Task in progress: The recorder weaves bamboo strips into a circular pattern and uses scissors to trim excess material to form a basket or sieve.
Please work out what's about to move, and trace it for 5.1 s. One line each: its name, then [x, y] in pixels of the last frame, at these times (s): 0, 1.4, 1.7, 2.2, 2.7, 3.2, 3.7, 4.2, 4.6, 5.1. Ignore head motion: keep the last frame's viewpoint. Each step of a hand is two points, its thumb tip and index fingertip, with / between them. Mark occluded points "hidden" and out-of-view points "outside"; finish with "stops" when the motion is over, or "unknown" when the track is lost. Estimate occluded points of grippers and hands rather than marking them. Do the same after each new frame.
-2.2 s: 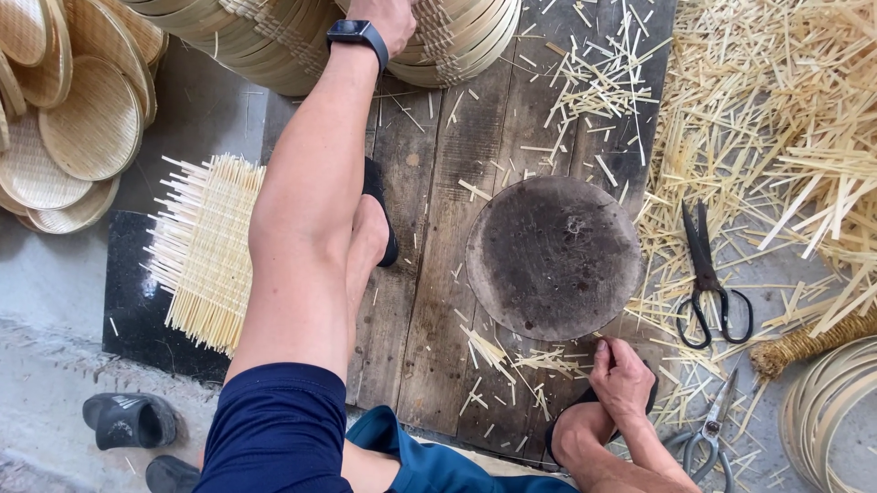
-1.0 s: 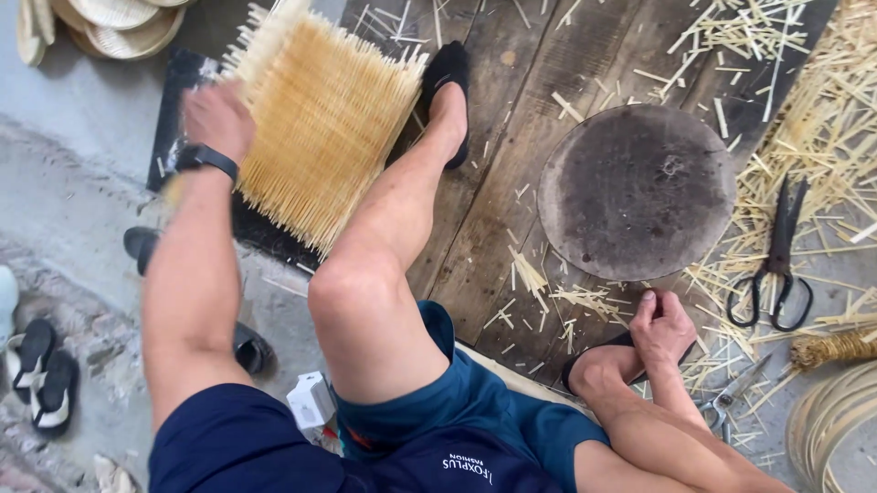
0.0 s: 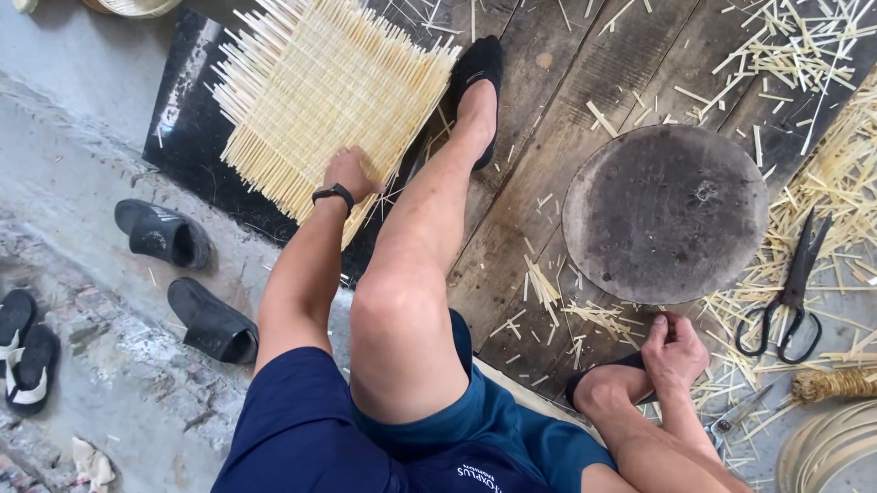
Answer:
woven bamboo mat: [336, 110] [656, 211] [655, 211] [644, 196] [650, 200] [644, 216] [662, 223] stops
thin bamboo hoop: hidden hidden hidden hidden hidden outside outside [811, 198] [713, 195] [726, 187]
left hand: [383, 192]/[359, 156] [595, 221]/[576, 166] [593, 223]/[575, 162] [584, 281]/[647, 237] [591, 299]/[653, 249] [584, 304]/[651, 256] [748, 158]/[750, 155] [631, 106]/[651, 120] [600, 91]/[605, 113] [698, 193]/[691, 169]
right hand: [661, 315]/[663, 315] [726, 266]/[734, 257] [726, 265]/[737, 260] [732, 266]/[749, 269] outside outside outside outside outside/[844, 241] outside/[843, 217]

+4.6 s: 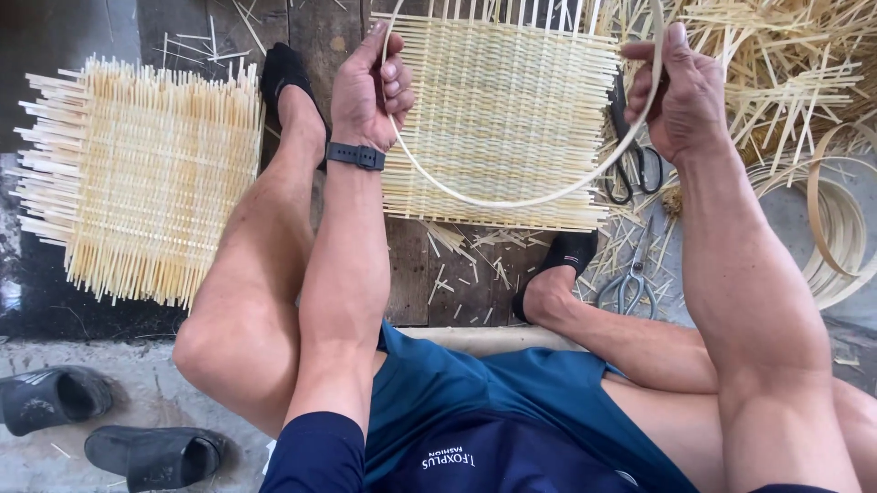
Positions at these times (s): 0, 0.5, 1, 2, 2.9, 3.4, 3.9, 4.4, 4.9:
woven bamboo mat: [496, 120] [496, 120] [496, 120] [496, 120] [496, 120] [516, 114] [516, 116] [517, 125] [510, 130]
thin bamboo hoop: [521, 75] [520, 61] [487, 112] [498, 126] [506, 137] [510, 136] [515, 127] [513, 133] [507, 135]
left hand: [377, 25]/[394, 45] [501, 79]/[487, 60] [392, 94]/[382, 74] [420, 116]/[413, 102] [429, 124]/[421, 113] [513, 32]/[519, 23] [523, 24]/[525, 17] [535, 14]/[515, 34] [525, 20]/[501, 37]
right hand: [672, 28]/[632, 63] [660, 22]/[614, 42] [587, 106]/[588, 99] [585, 134]/[598, 129] [591, 140]/[601, 133] [467, 215]/[483, 153] [475, 201]/[480, 151] [558, 33]/[549, 39] [585, 50]/[579, 76]

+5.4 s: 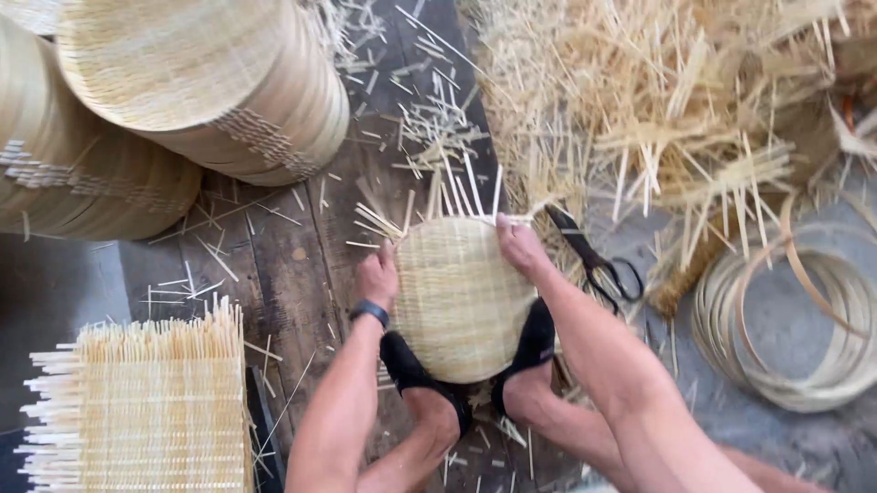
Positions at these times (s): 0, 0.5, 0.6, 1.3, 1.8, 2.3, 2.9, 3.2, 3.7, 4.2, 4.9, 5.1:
woven bamboo mat: [459, 297] [441, 266] [441, 266] [429, 243] [439, 306] [416, 286] [418, 290] [426, 291] [432, 296] stops
thin bamboo hoop: [459, 299] [441, 267] [441, 267] [433, 263] [439, 303] [416, 286] [418, 290] [426, 291] [432, 296] stops
round wooden mold: hidden hidden hidden [436, 282] [438, 302] [417, 284] [417, 289] [427, 290] [432, 295] stops
large black scissors: [593, 260] [593, 260] [593, 260] [593, 260] [593, 260] [550, 258] [529, 276] [507, 257] [522, 245] [529, 249] [495, 243] [520, 247]
left hand: [387, 245]/[387, 259] [359, 268]/[347, 263] [352, 273]/[340, 268] [308, 311]/[331, 289] [347, 278]/[319, 286] [463, 295]/[415, 245] [454, 300]/[380, 261] [460, 302]/[385, 269] [460, 320]/[395, 265] [454, 341]/[419, 262] [475, 321]/[403, 276] [468, 336]/[411, 273]
right hand: [497, 213]/[503, 238] [580, 236]/[600, 238] [603, 241]/[632, 249] [548, 245]/[531, 248] [550, 275]/[552, 269] [567, 303]/[572, 291] [538, 299]/[558, 295] [529, 282]/[548, 275] [537, 261]/[555, 261] [547, 268]/[559, 271] [511, 267]/[526, 249] [536, 260]/[550, 259]

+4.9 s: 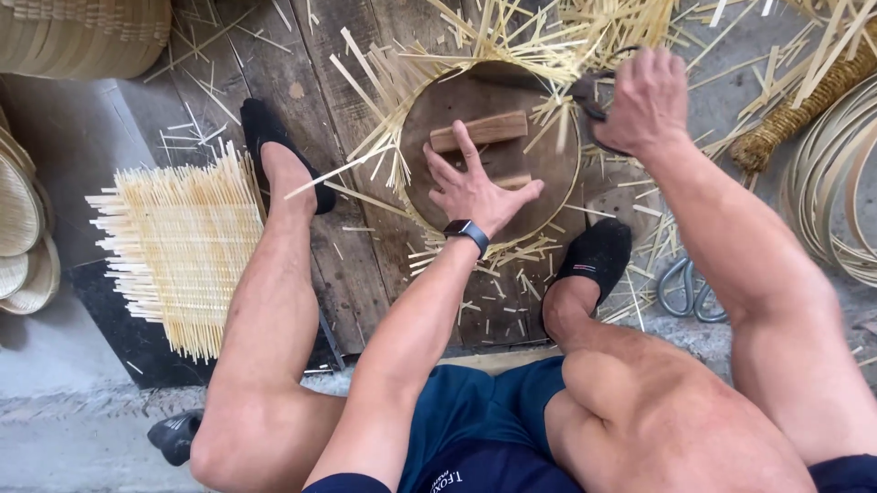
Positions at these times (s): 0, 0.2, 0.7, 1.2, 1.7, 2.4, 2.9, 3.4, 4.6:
woven bamboo mat: [489, 153] [487, 157] [487, 166] [481, 163] [481, 159] [483, 160] [482, 158] [483, 157] [474, 165]
thin bamboo hoop: [489, 153] [487, 157] [487, 166] [481, 163] [481, 159] [483, 160] [482, 158] [483, 157] [474, 165]
round wooden mold: [489, 152] [487, 157] [487, 165] [481, 161] [481, 159] [483, 160] [482, 158] [483, 157] [474, 165]
large black scissors: [582, 89] [625, 94] [614, 106] [613, 100] [622, 105] [565, 100] [569, 98] [591, 122] [591, 95]
left hand: [536, 188]/[450, 123] [523, 205]/[461, 120] [497, 235]/[497, 132] [505, 224]/[494, 132] [514, 219]/[506, 129] [495, 211]/[514, 145] [484, 207]/[518, 167] [481, 222]/[518, 187] [455, 231]/[483, 221]
right hand: [608, 113]/[639, 88] [650, 103]/[672, 105] [644, 121]/[671, 121] [639, 115]/[670, 115] [647, 119]/[678, 120] [604, 121]/[628, 96] [610, 120]/[626, 67] [611, 148]/[648, 125] [618, 102]/[648, 103]

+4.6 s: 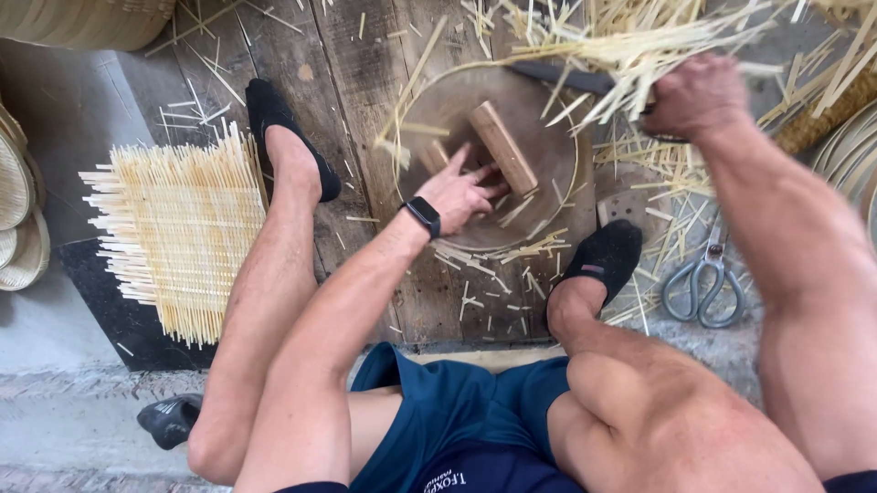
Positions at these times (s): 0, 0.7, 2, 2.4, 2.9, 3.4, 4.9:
woven bamboo mat: [486, 156] [493, 155] [506, 174] [505, 173] [498, 173] [508, 163] [520, 65]
thin bamboo hoop: [486, 156] [493, 155] [506, 174] [505, 173] [498, 173] [508, 163] [520, 65]
round wooden mold: [486, 156] [492, 154] [509, 170] [507, 169] [496, 173] [503, 166] [516, 105]
large black scissors: [610, 86] [704, 39] [695, 95] stops
left hand: [465, 223]/[494, 213] [457, 224]/[486, 219] [549, 81]/[533, 85] [544, 82]/[531, 76] [420, 151]/[416, 145] [427, 200]/[428, 210] [488, 125]/[464, 86]
right hand: [638, 95]/[669, 96] [700, 37]/[719, 46] [584, 161]/[593, 152] [584, 157]/[592, 159] [576, 188]/[592, 178] [581, 193]/[597, 196] [510, 123]/[516, 101]

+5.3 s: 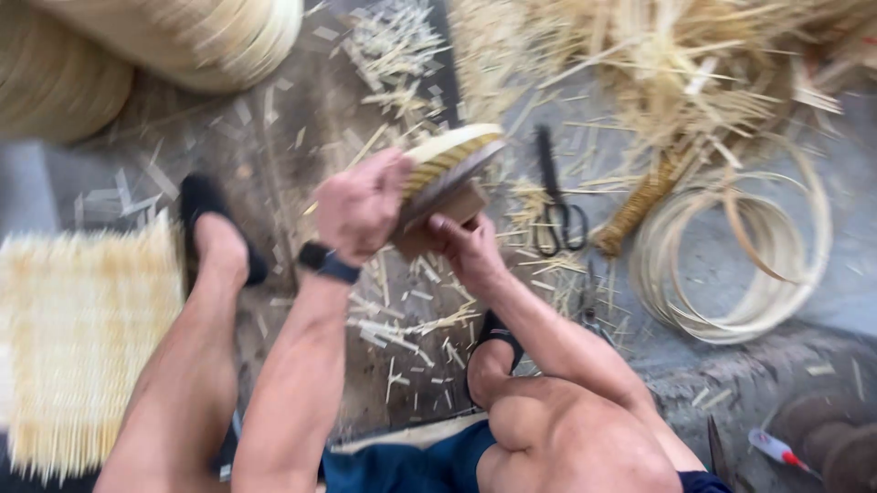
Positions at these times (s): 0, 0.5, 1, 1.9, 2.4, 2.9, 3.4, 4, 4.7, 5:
woven bamboo mat: [441, 155] [330, 135] [379, 210] [348, 63] hidden hidden hidden hidden hidden hidden
woven bamboo mat: [85, 342] [85, 342] [85, 342] [85, 342] [85, 342] [85, 342] [53, 369] [312, 255] [390, 203] [387, 203]
thin bamboo hoop: [441, 151] [330, 135] [379, 210] [348, 63] hidden hidden hidden hidden hidden hidden
round wooden mold: [445, 194] [464, 229] [441, 224] [391, 214] [391, 214] [391, 214] [391, 214] hidden hidden hidden
left hand: [401, 161]/[392, 145] [227, 111]/[238, 134] [291, 162]/[301, 188] [281, 133]/[283, 122] unknown
right hand: [441, 223]/[438, 205] [494, 250]/[481, 250] [472, 289]/[465, 288] [469, 291]/[472, 291] [477, 289]/[481, 288] [478, 285]/[482, 284] [472, 282]/[476, 281] [533, 201]/[488, 211] [478, 202]/[483, 190] [480, 197]/[490, 189]

